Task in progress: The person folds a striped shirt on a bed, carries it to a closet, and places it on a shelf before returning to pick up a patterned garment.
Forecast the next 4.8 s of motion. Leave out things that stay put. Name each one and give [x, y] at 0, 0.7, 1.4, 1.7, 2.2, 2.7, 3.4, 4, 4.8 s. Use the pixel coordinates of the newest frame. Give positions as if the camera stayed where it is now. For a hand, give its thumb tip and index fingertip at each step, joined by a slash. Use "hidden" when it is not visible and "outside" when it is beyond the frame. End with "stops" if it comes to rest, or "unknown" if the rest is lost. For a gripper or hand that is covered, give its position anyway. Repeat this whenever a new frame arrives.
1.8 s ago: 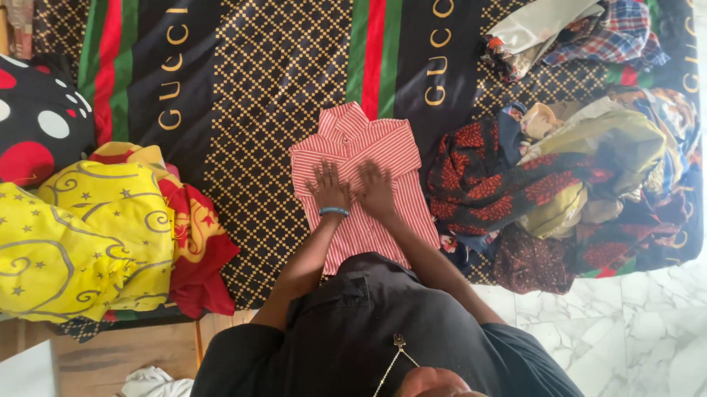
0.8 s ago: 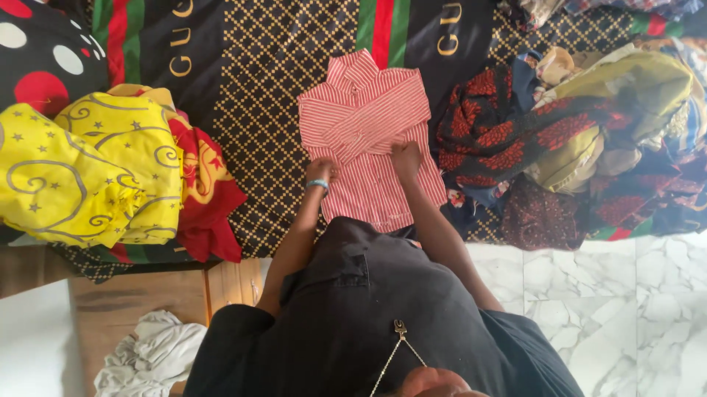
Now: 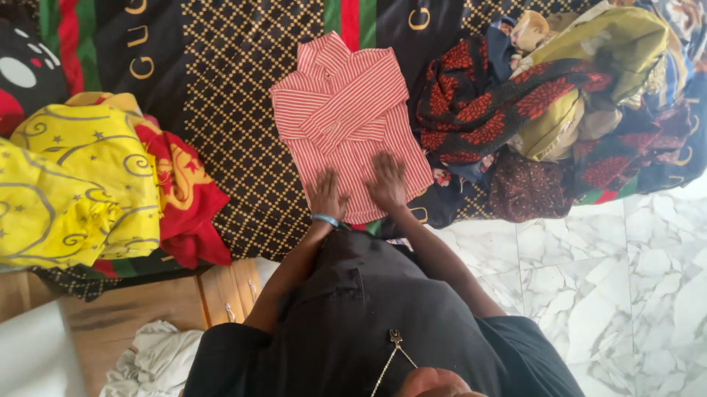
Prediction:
red and white striped shirt: [347, 129] [364, 116] [349, 150] [346, 154] [355, 163] [351, 161] [382, 124] [390, 102] [387, 104]
left hand: [351, 191]/[334, 166] [328, 187]/[320, 185] [327, 213]/[332, 215] [329, 227]/[332, 227] [335, 237]/[339, 240] [327, 234]/[329, 236] [341, 187]/[343, 190] [349, 140]/[356, 143] [348, 123]/[341, 116]
right hand: [363, 178]/[375, 151] [439, 149]/[447, 149] [419, 188]/[419, 184] [420, 193]/[419, 191] [426, 203]/[425, 204] [417, 202]/[419, 201] [449, 155]/[449, 157] [451, 103]/[447, 106] [450, 100]/[446, 98]

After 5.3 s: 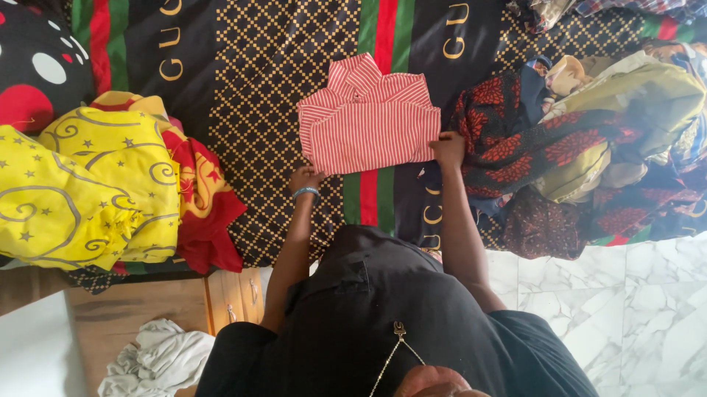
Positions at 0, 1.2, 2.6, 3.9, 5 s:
red and white striped shirt: [368, 121] [366, 127] [358, 147] [368, 132] [381, 123]
left hand: [324, 174]/[313, 172] [310, 170]/[303, 174] [343, 139]/[339, 137] [330, 152]/[307, 138] [317, 170]/[316, 171]
right hand: [430, 143]/[441, 136] [420, 159]/[423, 160] [382, 140]/[381, 137] [409, 148]/[428, 129] [443, 168]/[446, 173]

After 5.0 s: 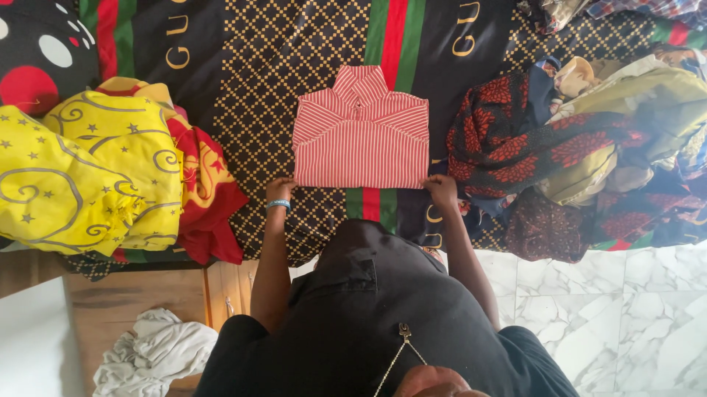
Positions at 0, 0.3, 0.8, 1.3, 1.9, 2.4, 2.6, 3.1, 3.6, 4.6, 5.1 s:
red and white striped shirt: [361, 135] [360, 135] [365, 134] [365, 133] [359, 129] [358, 129] [355, 135] [362, 144] [375, 161] [372, 166] [372, 170]
left hand: [296, 180]/[295, 181] [292, 183]/[292, 185] [303, 180]/[301, 182] [301, 180]/[298, 183] [336, 152]/[334, 140] [334, 147]/[310, 129] [301, 142]/[300, 140] [196, 213]/[188, 181] [349, 115]/[347, 93] [374, 132]/[371, 109] [371, 145]/[349, 107]
right hand: [422, 180]/[425, 185] [422, 181]/[424, 184] [424, 184]/[426, 187] [424, 186]/[428, 191] [379, 145]/[386, 129] [390, 149]/[409, 122] [413, 138]/[433, 113] [398, 107]/[398, 95] [394, 118]/[391, 99] [377, 132]/[375, 111] [392, 137]/[404, 111]

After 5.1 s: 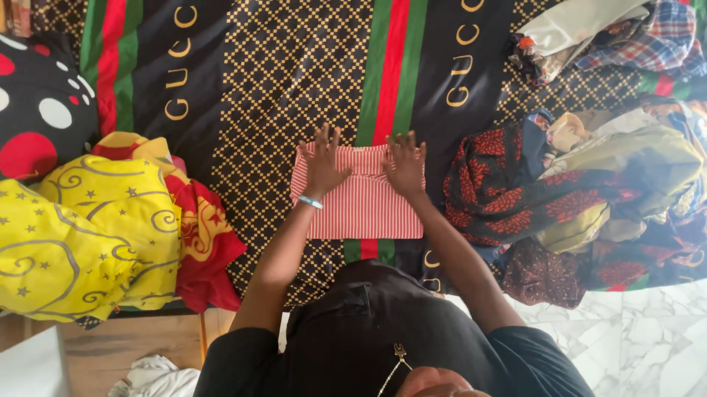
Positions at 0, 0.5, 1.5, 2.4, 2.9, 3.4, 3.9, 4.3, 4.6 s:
red and white striped shirt: [358, 191] [357, 197] [355, 169] [350, 179] [346, 177] [343, 181] [340, 188] [345, 186] [354, 188]
left hand: [358, 167]/[336, 129] [339, 168]/[332, 157] [315, 177]/[322, 172] [301, 185]/[306, 178] [323, 188]/[325, 178] [311, 198]/[313, 185] [334, 169]/[328, 152] [312, 179]/[291, 160] [302, 183]/[285, 171]
right hand: [379, 160]/[390, 135] [377, 168]/[377, 154] [380, 175]/[377, 174] [375, 183]/[375, 183] [391, 186]/[387, 177] [401, 191]/[396, 182] [339, 176]/[338, 159] [391, 172]/[402, 148] [418, 168]/[426, 154]

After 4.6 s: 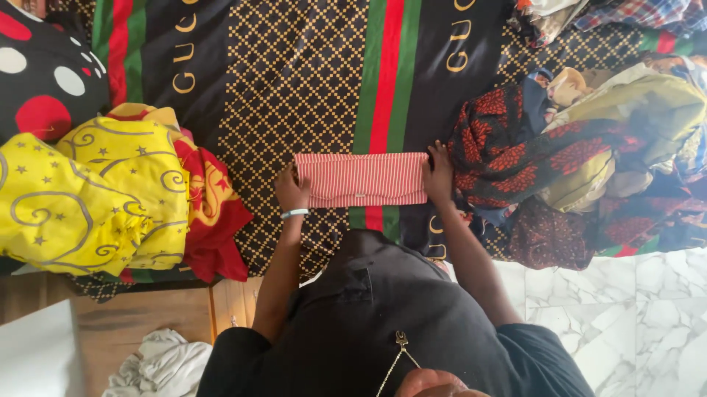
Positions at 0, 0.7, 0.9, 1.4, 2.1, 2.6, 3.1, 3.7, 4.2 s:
left hand: [308, 176]/[292, 165] [307, 170]/[311, 168] [311, 169]/[313, 168] [317, 176]/[312, 168] [309, 174]/[304, 169] [306, 172]/[302, 167] [318, 168]/[313, 169] [312, 179]/[309, 172] [335, 180]/[335, 170]
right hand: [423, 159]/[432, 144] [440, 174]/[442, 177] [427, 177]/[421, 186] [409, 176]/[422, 164] [413, 183]/[414, 184] [419, 181]/[417, 183] [358, 164]/[366, 146] [373, 165]/[379, 151] [381, 151]/[359, 157]

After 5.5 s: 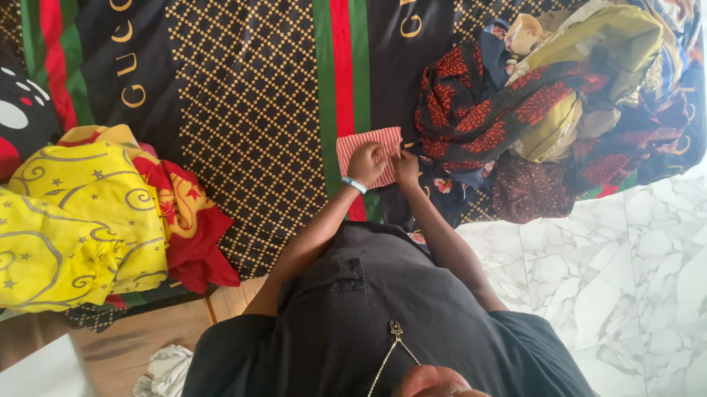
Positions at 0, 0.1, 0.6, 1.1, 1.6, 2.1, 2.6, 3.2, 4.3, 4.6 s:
red and white striped shirt: [369, 158] [371, 159] [367, 160] [363, 162] [360, 153] [364, 151] [335, 160] [314, 127] [420, 68] [426, 42]
left hand: [385, 157]/[382, 146] [382, 156]/[384, 143] [380, 172]/[383, 143] [382, 185]/[380, 151] [325, 140]/[310, 133] [333, 151]/[343, 141] [306, 164]/[313, 145] [267, 117]/[285, 106] [395, 3]/[413, 26] outside
right hand: [391, 152]/[390, 159] [393, 153]/[395, 161] [392, 145]/[395, 135] [373, 150]/[375, 129] [401, 129]/[404, 124] [384, 150]/[379, 137] [358, 165]/[353, 145] [331, 133]/[330, 111] [440, 99]/[450, 79] [432, 78]/[449, 63]

